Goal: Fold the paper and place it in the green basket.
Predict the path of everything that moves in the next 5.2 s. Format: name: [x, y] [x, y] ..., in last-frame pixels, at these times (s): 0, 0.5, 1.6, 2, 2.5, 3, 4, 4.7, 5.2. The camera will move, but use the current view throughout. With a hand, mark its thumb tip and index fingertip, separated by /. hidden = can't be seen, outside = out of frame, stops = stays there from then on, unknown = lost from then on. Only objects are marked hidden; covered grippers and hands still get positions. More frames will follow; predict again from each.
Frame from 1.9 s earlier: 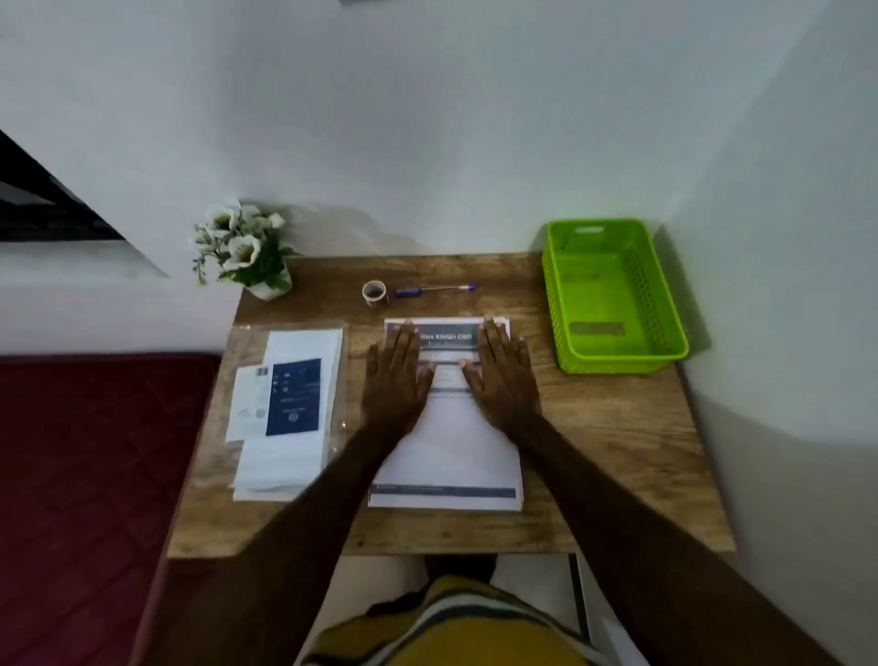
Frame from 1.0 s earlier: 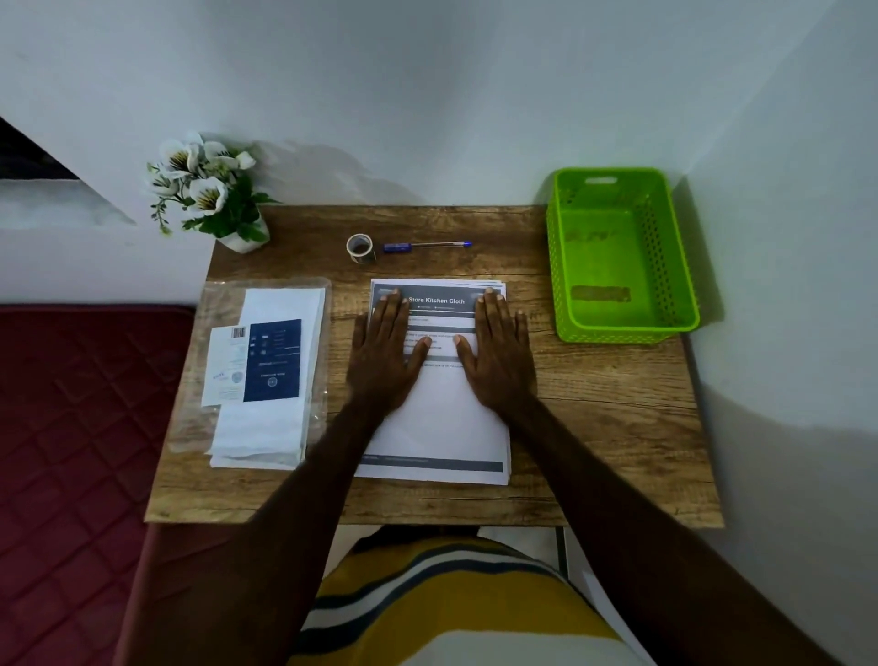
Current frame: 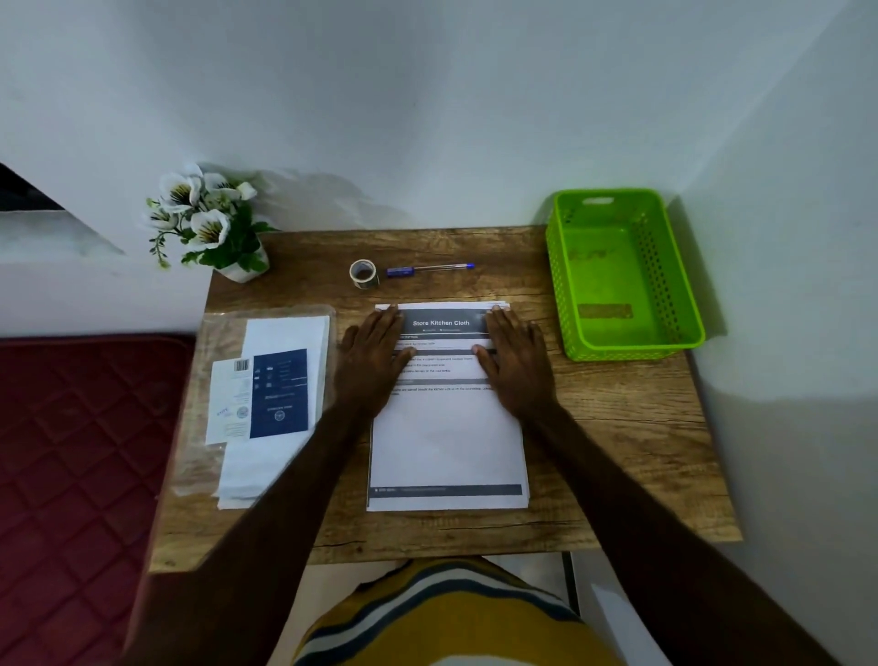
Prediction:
printed paper sheet: [446, 401] [446, 401] [443, 399] [438, 400] [439, 418] [439, 415] [437, 414] [436, 412] [444, 408]
left hand: [409, 348]/[396, 311] [410, 347]/[389, 306] [414, 340]/[396, 314] [402, 337]/[381, 299] [398, 370]/[402, 340] [415, 385]/[415, 351] [423, 381]/[408, 331] [423, 381]/[401, 323] [404, 380]/[414, 360]
right hand: [483, 349]/[496, 316] [488, 345]/[507, 312] [472, 342]/[491, 316] [484, 336]/[496, 298] [502, 359]/[495, 339] [500, 376]/[490, 349] [467, 370]/[465, 333] [467, 372]/[467, 332] [482, 362]/[480, 354]

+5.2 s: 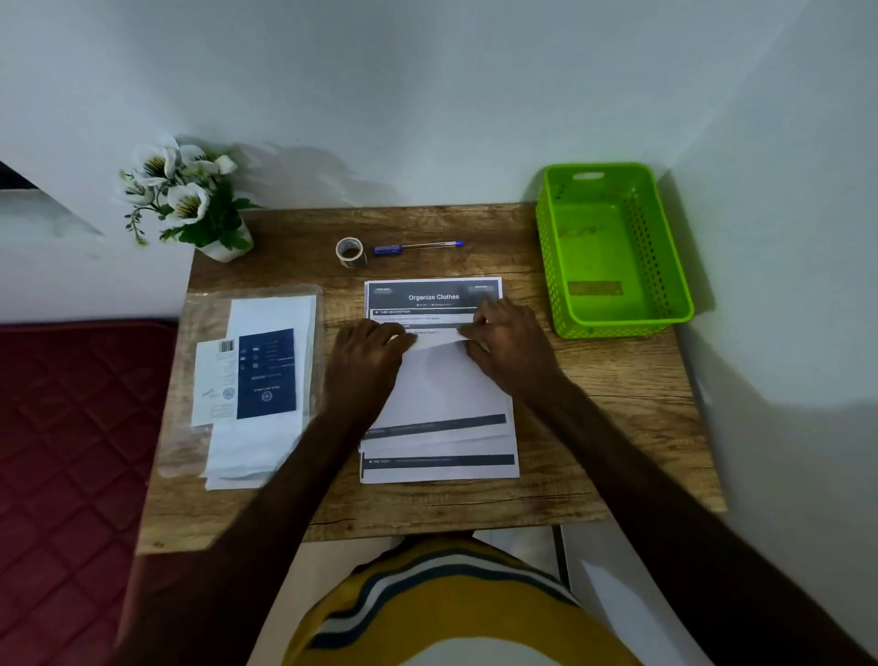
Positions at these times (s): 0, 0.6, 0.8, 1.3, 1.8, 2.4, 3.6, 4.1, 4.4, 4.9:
printed paper sheet: [434, 386] [433, 384] [426, 382] [433, 380] [434, 380] [434, 395] [436, 398] [439, 399] [410, 399] [418, 406]
left hand: [394, 359]/[403, 338] [407, 381]/[407, 343] [409, 378]/[408, 344] [416, 375]/[404, 324] [418, 374]/[411, 329] [398, 381]/[405, 358] [406, 418]/[385, 373] [408, 414]/[385, 371] [340, 374]/[333, 335] [214, 378]/[201, 345]
right hand: [472, 339]/[470, 331] [457, 372]/[469, 350] [438, 368]/[437, 340] [455, 366]/[460, 327] [449, 371]/[452, 332] [462, 374]/[462, 363] [461, 416]/[481, 367] [471, 414]/[494, 366] [418, 415]/[422, 393] [297, 467]/[300, 447]

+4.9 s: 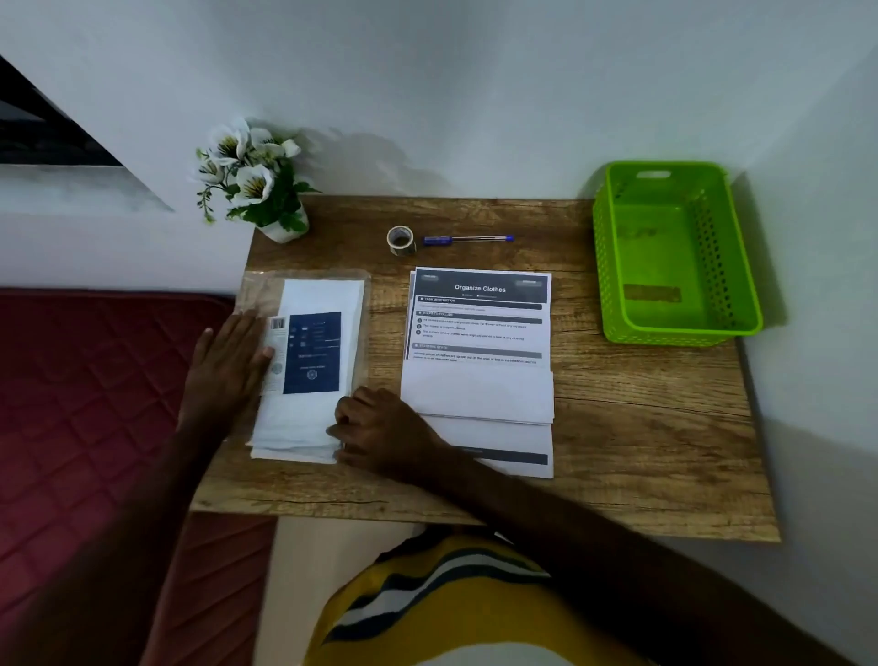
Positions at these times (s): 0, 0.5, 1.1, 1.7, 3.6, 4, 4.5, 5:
white envelope: [310, 368] [310, 370] [305, 373] [299, 388] [347, 336] [411, 385] [383, 357] [360, 346]
left hand: [265, 353]/[255, 320] [266, 356]/[261, 323] [263, 351]/[256, 317] [272, 352]/[268, 312] [293, 333]/[304, 334] [343, 339]/[343, 415] [328, 335]/[332, 336] [299, 342]/[299, 352]
right hand: [337, 445]/[340, 426] [332, 442]/[339, 441] [325, 435]/[322, 423] [306, 468]/[302, 448] [423, 298]/[410, 299] [482, 391]/[473, 398] [457, 376]/[452, 382] [454, 381]/[445, 372]

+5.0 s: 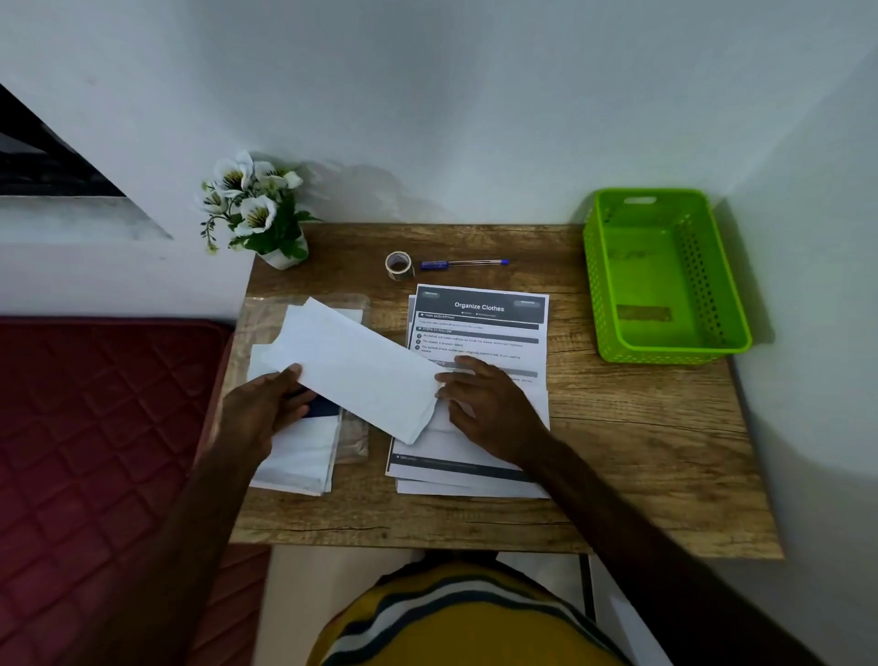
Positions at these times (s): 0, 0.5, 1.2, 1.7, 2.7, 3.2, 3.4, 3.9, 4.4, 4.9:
printed paper sheet: [453, 416] [453, 416] [491, 399] [492, 402] [535, 394] [516, 407] [514, 405] [506, 396] [500, 389] [467, 401]
left hand: [300, 366]/[299, 377] [406, 410]/[393, 379] [420, 420]/[402, 376] [420, 418]/[401, 375] [419, 412]/[401, 385] [415, 415]/[395, 397] [413, 412]/[398, 404] [406, 410]/[396, 404] [406, 405]/[393, 398] [410, 408]/[400, 403]
right hand: [454, 403]/[445, 394] [447, 414]/[439, 385] [501, 415]/[527, 378] [507, 435]/[529, 387] [571, 402]/[574, 393] [557, 400]/[555, 397] [555, 394]/[552, 393] [548, 382]/[546, 385] [546, 381]/[537, 379] [507, 397]/[500, 404]

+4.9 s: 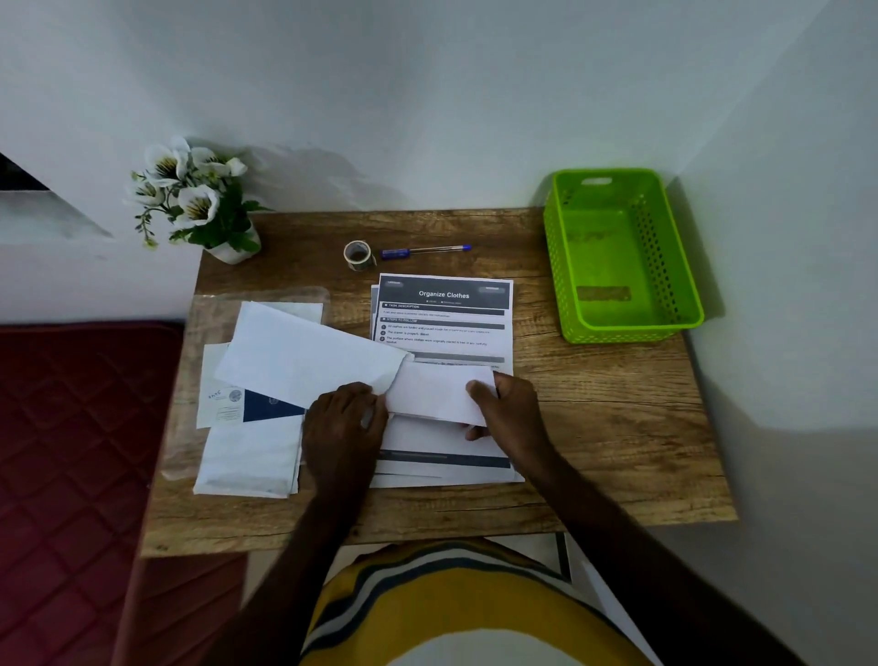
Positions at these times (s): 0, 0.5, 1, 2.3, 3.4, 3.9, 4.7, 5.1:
white envelope: [311, 363] [317, 363] [330, 369] stops
left hand: [376, 401]/[366, 397] [383, 403]/[374, 399] [394, 409]/[385, 404] [401, 408]/[397, 400] [403, 421]/[411, 401] [403, 427]/[411, 401] [407, 379]/[410, 367] [424, 358]/[416, 347]
right hand: [473, 384]/[467, 392] [464, 387]/[462, 397] [429, 393]/[427, 399] [426, 400]/[424, 400] [430, 348]/[444, 373] [428, 358]/[443, 377] [412, 397]/[424, 419] [410, 397]/[422, 413]

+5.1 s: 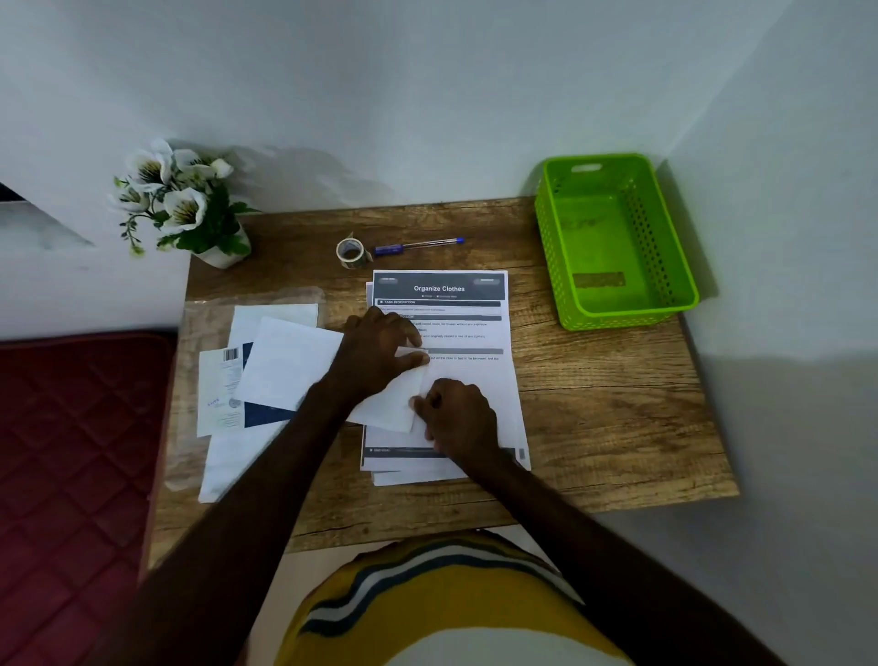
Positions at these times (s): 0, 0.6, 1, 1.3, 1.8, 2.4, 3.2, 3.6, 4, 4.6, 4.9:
white envelope: [333, 373] [336, 369] [334, 364] [333, 356] [335, 354] [392, 354] [432, 391] stops
left hand: [424, 354]/[415, 343] [418, 328]/[420, 328] [413, 314]/[415, 311] [412, 305]/[412, 304] [418, 307]/[419, 305] [404, 241]/[407, 251] [385, 317]/[378, 297] [404, 344]/[408, 322] [350, 274]/[339, 260] [369, 263]/[350, 252] [371, 273]/[351, 257]
right hand: [412, 393]/[425, 409] [419, 345]/[421, 369] [415, 366]/[409, 378] [411, 370]/[404, 377] [416, 377]/[403, 377] [478, 294]/[468, 295] [460, 304]/[456, 296] [452, 334]/[454, 314] [459, 341]/[456, 317] stops

